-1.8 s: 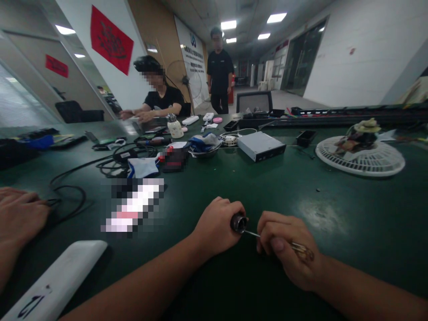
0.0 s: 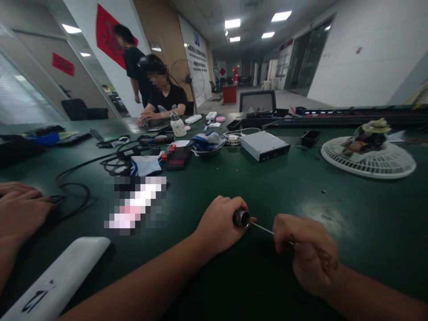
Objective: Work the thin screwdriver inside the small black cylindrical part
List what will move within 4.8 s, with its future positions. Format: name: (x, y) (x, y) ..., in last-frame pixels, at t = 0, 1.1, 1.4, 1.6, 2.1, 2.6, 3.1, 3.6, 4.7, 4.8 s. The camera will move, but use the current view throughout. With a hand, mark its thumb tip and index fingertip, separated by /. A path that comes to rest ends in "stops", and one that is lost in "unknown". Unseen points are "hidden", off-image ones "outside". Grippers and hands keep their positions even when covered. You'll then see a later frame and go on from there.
small black cylindrical part: (241, 218) (241, 218) (242, 218) (241, 219) (241, 208) (238, 205) (248, 217) (246, 215) (238, 215) (238, 216)
thin screwdriver with amber handle: (292, 243) (285, 236) (284, 236) (284, 238) (277, 209) (270, 214) (279, 210) (280, 211) (287, 234) (284, 235)
left hand: (254, 224)/(246, 216) (247, 219)/(246, 216) (244, 222)/(246, 217) (243, 220)/(245, 215) (236, 214)/(242, 206) (244, 211)/(239, 204) (259, 227)/(254, 214) (258, 225)/(251, 210) (244, 215)/(240, 210) (245, 216)/(240, 211)
right hand: (297, 247)/(282, 258) (277, 229)/(273, 250) (274, 228)/(272, 249) (274, 226)/(273, 251) (264, 207)/(261, 212) (264, 223)/(262, 222) (262, 220)/(271, 218) (260, 216)/(272, 219) (298, 234)/(264, 239) (281, 231)/(263, 241)

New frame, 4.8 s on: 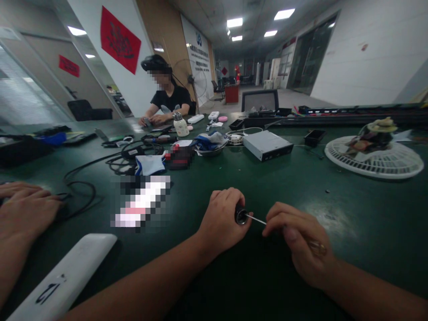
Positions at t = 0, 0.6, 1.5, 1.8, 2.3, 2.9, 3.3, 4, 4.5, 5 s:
thin screwdriver with amber handle: (288, 234) (282, 233) (284, 233) (283, 240) (285, 240) (282, 237) (280, 237) (281, 237) (281, 234) (278, 240)
right hand: (284, 229)/(266, 239) (272, 227)/(264, 243) (272, 226)/(268, 244) (270, 233)/(266, 250) (272, 232)/(270, 250) (269, 230)/(270, 249) (264, 232)/(267, 250) (263, 230)/(265, 248) (263, 226)/(265, 244) (260, 234)/(265, 253)

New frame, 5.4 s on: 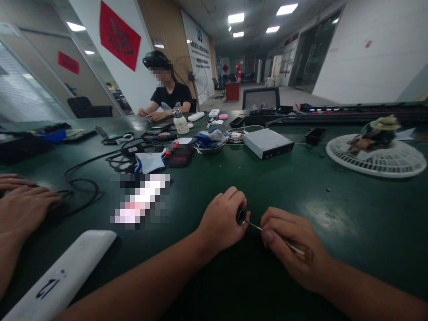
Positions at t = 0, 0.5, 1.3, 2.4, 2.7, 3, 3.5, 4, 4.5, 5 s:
small black cylindrical part: (241, 216) (237, 206) (244, 206) (250, 215) (239, 208) (241, 211) (243, 214) (243, 215) (243, 212) (243, 200)
thin screwdriver with amber handle: (280, 239) (271, 209) (278, 207) (276, 207) (294, 222) (283, 230) (285, 235) (283, 233) (291, 226) (269, 212)
left hand: (245, 214)/(244, 212) (235, 207)/(242, 202) (235, 208)/(250, 202) (250, 222)/(260, 214) (242, 210)/(242, 203) (244, 212)/(243, 206) (248, 214)/(245, 210) (249, 216)/(246, 211) (249, 214)/(247, 208) (249, 205)/(249, 194)
right hand: (265, 231)/(268, 250) (262, 216)/(259, 213) (265, 213)/(272, 216) (261, 214)/(267, 215) (296, 211)/(266, 222) (267, 221)/(253, 233) (267, 222)/(258, 240) (265, 223)/(256, 238) (276, 212)/(267, 226) (268, 219)/(256, 217)

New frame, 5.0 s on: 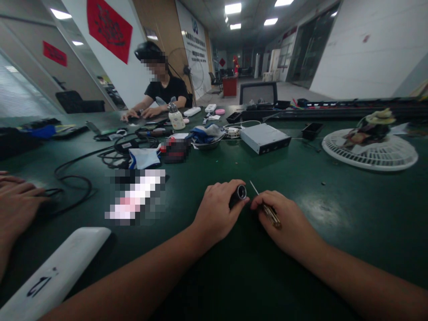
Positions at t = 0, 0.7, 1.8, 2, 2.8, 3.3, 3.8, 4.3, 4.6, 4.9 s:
small black cylindrical part: (239, 194) (237, 203) (234, 203) (235, 205) (237, 207) stops
thin screwdriver with amber handle: (265, 206) (275, 202) (282, 218) (278, 220) (276, 226) (276, 225) (277, 225) (276, 229) (278, 223) (280, 222)
left hand: (245, 199)/(245, 188) (239, 206)/(239, 196) (240, 204)/(236, 198) (241, 206)/(237, 200) (246, 209)/(238, 204) stops
right hand: (264, 213)/(252, 211) (261, 207)/(261, 208) (292, 209)/(258, 220) (269, 212)/(252, 221) (260, 219)/(249, 229) (262, 219)/(251, 229) (262, 219)/(255, 232) (261, 222)/(255, 237) (264, 217)/(257, 231) (266, 217)/(261, 233)

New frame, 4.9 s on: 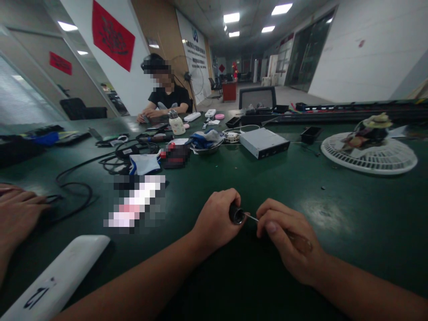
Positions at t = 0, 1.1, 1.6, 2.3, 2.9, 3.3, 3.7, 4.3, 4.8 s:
small black cylindrical part: (237, 214) (237, 214) (237, 214) (237, 214) (232, 200) (233, 201) (237, 211) (244, 219) (240, 215)
thin screwdriver with amber handle: (280, 230) (276, 239) (274, 238) (278, 232) (267, 214) (261, 214) (277, 207) (273, 209) (272, 209)
left hand: (245, 215)/(238, 210) (245, 215)/(237, 210) (245, 216)/(238, 211) (244, 216)/(238, 211) (240, 204)/(236, 200) (235, 205)/(236, 202) (236, 215)/(242, 210) (250, 223)/(255, 217) (247, 218)/(247, 213)
right hand: (265, 224)/(261, 241) (260, 232)/(257, 249) (258, 231)/(257, 249) (261, 224)/(259, 241) (256, 218)/(257, 221) (260, 229)/(253, 224) (256, 216)/(268, 216) (254, 218)/(262, 217) (259, 211)/(255, 213)

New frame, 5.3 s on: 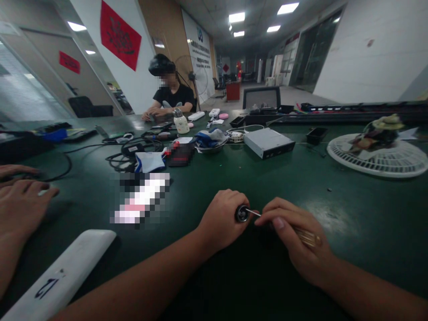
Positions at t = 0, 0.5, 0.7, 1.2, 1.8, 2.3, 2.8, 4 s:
thin screwdriver with amber handle: (284, 226) (292, 230) (295, 231) (288, 231) (289, 239) (291, 233) (285, 237) (284, 238)
right hand: (273, 220)/(257, 228) (279, 218)/(264, 233) (286, 217)/(270, 234) (272, 224)/(259, 232) (272, 229)/(264, 244) (272, 224)/(268, 240) (269, 230)/(264, 246) (267, 228)/(266, 248)

